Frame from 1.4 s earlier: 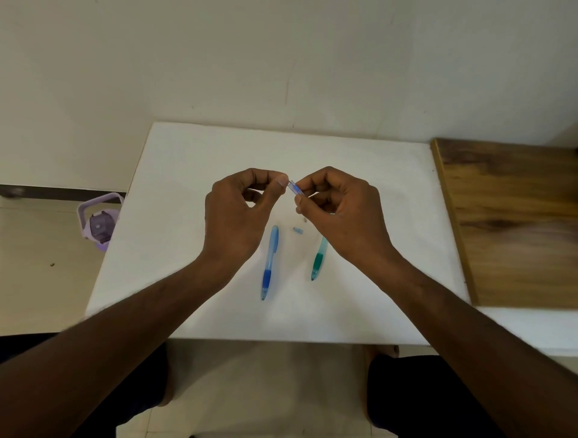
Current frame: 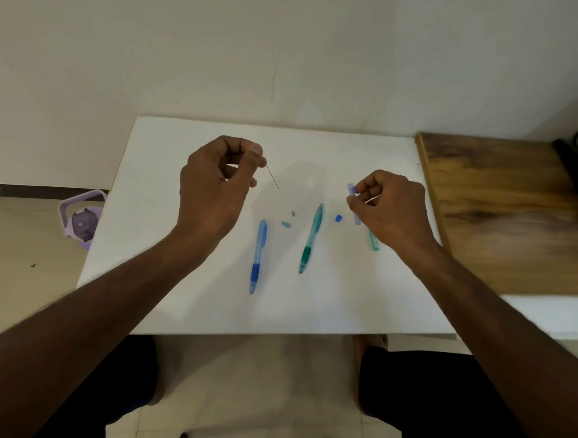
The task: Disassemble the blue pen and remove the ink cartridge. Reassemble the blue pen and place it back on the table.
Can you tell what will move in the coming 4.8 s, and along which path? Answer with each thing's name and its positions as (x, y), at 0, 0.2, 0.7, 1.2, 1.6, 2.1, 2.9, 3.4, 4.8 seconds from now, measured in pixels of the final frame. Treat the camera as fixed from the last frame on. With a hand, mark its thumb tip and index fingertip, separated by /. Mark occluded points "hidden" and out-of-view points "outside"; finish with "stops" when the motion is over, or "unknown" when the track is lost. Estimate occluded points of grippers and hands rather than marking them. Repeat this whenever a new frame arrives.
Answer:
blue mechanical pencil: (258, 256) (258, 256) (258, 256) (258, 256) (257, 246) (264, 220) (270, 222) (268, 220) (267, 208)
purple lead refill case: (354, 204) (359, 225) hidden hidden hidden hidden hidden hidden hidden
thin pencil lead: (271, 175) (284, 194) (294, 193) (303, 192) hidden hidden (310, 172) hidden hidden
left hand: (251, 144)/(255, 150) (270, 165)/(272, 167) (287, 185)/(286, 187) (275, 232)/(241, 229) (277, 230)/(261, 226) (288, 211)/(278, 198) (291, 215)/(282, 200) (290, 208)/(278, 196) (286, 192)/(279, 164)
right hand: (345, 193)/(358, 195) (349, 217)/(363, 215) (287, 213)/(287, 212) (297, 205)/(297, 204) (295, 191)/(297, 193) (301, 173)/(302, 179) (303, 174)/(304, 180) (295, 184)/(296, 186) (302, 204)/(301, 200)

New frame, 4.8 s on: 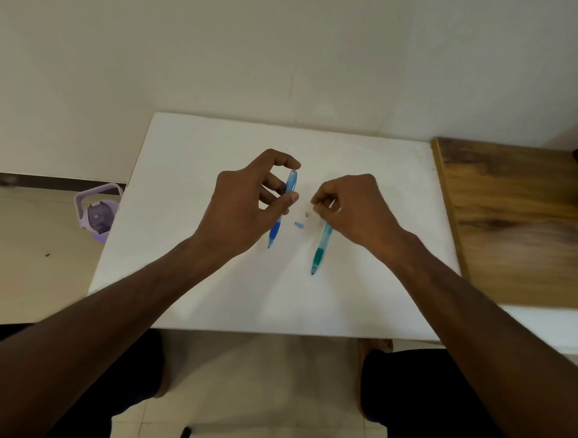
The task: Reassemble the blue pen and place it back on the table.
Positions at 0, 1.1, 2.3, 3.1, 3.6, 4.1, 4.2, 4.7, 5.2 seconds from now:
blue mechanical pencil: (282, 209) (278, 207) (268, 202) (278, 211) (278, 213) (281, 222) (287, 226) (294, 239) (296, 240)
tiny pencil eraser: (307, 214) (301, 178) (288, 171) hidden hidden hidden hidden hidden hidden
light blue pencil end cap: (299, 225) (299, 225) (294, 225) (301, 182) (299, 187) (301, 196) (304, 194) (293, 202) hidden
left hand: (301, 193)/(295, 166) (296, 196)/(289, 186) (285, 187)/(279, 181) (295, 197)/(288, 190) (297, 201)/(290, 193) (301, 206)/(294, 200) (304, 205)/(296, 199) (306, 221)/(287, 215) (310, 194)/(291, 199)
right hand: (314, 206)/(313, 202) (307, 175)/(302, 178) (293, 221)/(290, 218) (306, 173)/(303, 170) (303, 181)/(303, 174) (303, 189)/(299, 182) (305, 183)/(304, 177) (368, 214)/(380, 212) (354, 219)/(370, 216)

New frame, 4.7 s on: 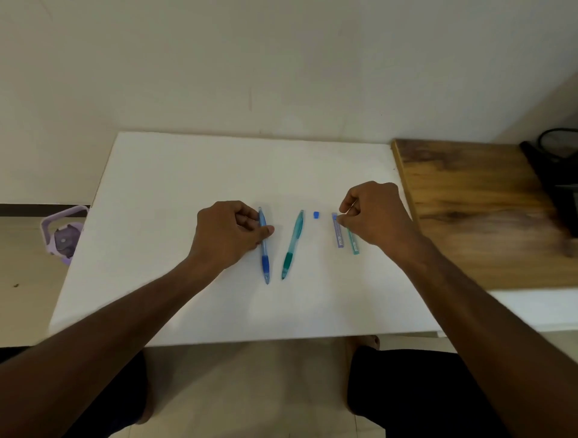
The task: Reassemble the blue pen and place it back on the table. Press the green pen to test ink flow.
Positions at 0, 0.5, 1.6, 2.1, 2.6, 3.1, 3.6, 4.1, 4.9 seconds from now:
green mechanical pencil: (293, 244) (293, 244) (293, 244) (293, 244) (293, 244) (293, 244) (293, 244) (301, 246) (307, 201)
purple lead refill case: (338, 230) (335, 228) (278, 222) (273, 222) (278, 221) (324, 214) (321, 245) stops
small blue lead case cap: (316, 215) (316, 215) (316, 215) (289, 198) (287, 207) (324, 195) (327, 220) hidden hidden
left hand: (274, 226)/(256, 223) (275, 201)/(258, 206) (285, 212)/(279, 212) (284, 212)/(280, 212) (287, 215)/(281, 212) (275, 214)/(260, 215) (276, 234)/(246, 239) (263, 238)/(248, 231) (247, 260)/(228, 194)
right hand: (335, 215)/(345, 213) (323, 221)/(338, 217) (312, 207)/(315, 199) (290, 196)/(291, 194) (290, 208)/(291, 204) (323, 193)/(323, 190) (315, 206)/(328, 207) (282, 227)/(302, 214) (322, 138)/(333, 183)

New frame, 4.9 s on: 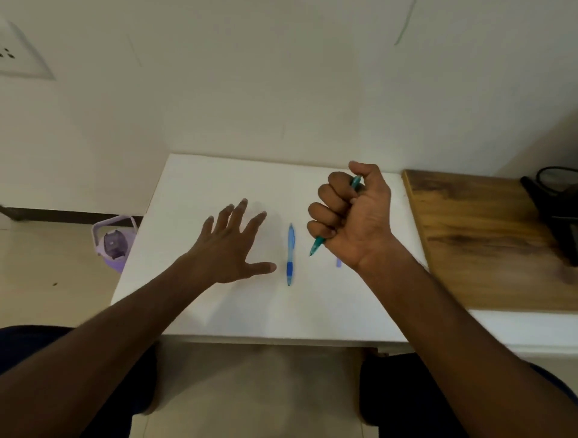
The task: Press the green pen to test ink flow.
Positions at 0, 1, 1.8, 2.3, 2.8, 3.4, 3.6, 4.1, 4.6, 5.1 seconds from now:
left hand: (275, 266)/(261, 209) (282, 285)/(266, 222) stops
right hand: (348, 168)/(356, 203) (349, 152)/(356, 195) (349, 157)/(350, 204) (356, 158)/(354, 203) (347, 161)/(350, 206) (351, 161)/(346, 210) (335, 170)/(343, 209) (337, 169)/(343, 207) (347, 162)/(345, 206) (347, 164)/(347, 205)

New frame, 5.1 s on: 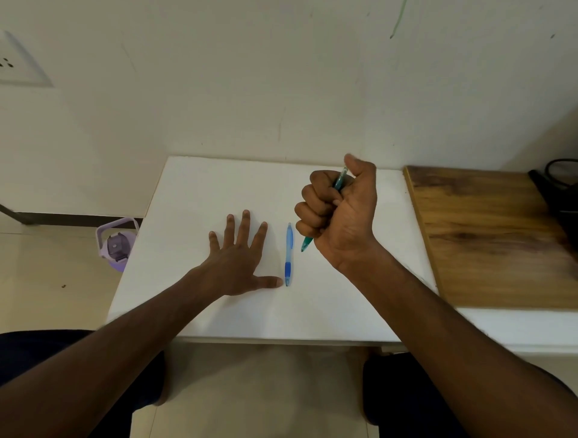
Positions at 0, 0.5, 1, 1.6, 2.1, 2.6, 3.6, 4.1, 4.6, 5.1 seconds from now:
right hand: (338, 163)/(338, 205) (336, 165)/(337, 204) (336, 168)/(339, 203) (334, 155)/(339, 204) (331, 163)/(339, 204) (334, 156)/(339, 205) (330, 162)/(339, 204) (336, 161)/(343, 201) (334, 162)/(344, 202) (343, 160)/(351, 198)

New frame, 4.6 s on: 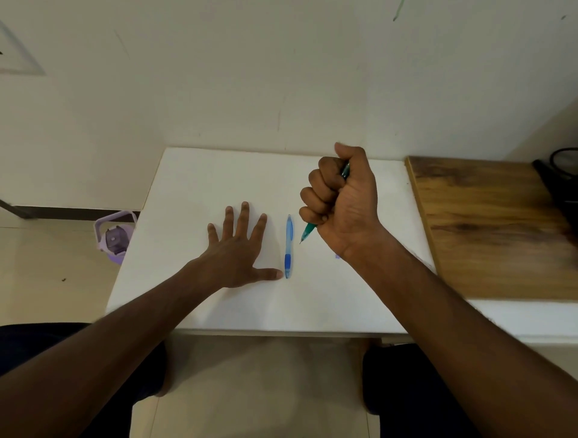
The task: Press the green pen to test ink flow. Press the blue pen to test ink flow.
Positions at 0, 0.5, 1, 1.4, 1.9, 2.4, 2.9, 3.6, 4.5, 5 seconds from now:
blue mechanical pencil: (288, 247) (288, 247) (288, 247) (288, 247) (288, 247) (288, 247) (288, 247) (288, 247) (289, 216) (307, 192)
green mechanical pencil: (327, 200) (329, 198) (348, 190) (350, 192) (351, 192) (349, 185) (319, 225) (309, 241) stops
light blue pencil end cap: (289, 216) (289, 216) (289, 216) (289, 216) (289, 216) (289, 216) (289, 216) (289, 216) (292, 179) hidden
left hand: (280, 277)/(261, 213) (276, 274)/(260, 214) (243, 201)/(292, 224) (249, 203)/(308, 223) (252, 204)/(310, 227) (254, 203)/(306, 222) (269, 240)/(255, 241) (276, 244)/(258, 249) (289, 227)/(275, 232) (295, 223)/(293, 223)
right hand: (334, 150)/(344, 191) (342, 148)/(351, 187) (377, 158)/(372, 182) (379, 160)/(372, 183) (381, 162)/(373, 183) (376, 155)/(358, 163) (306, 200)/(311, 204) (295, 216)/(314, 217) (291, 186)/(287, 203) (319, 142)/(307, 167)

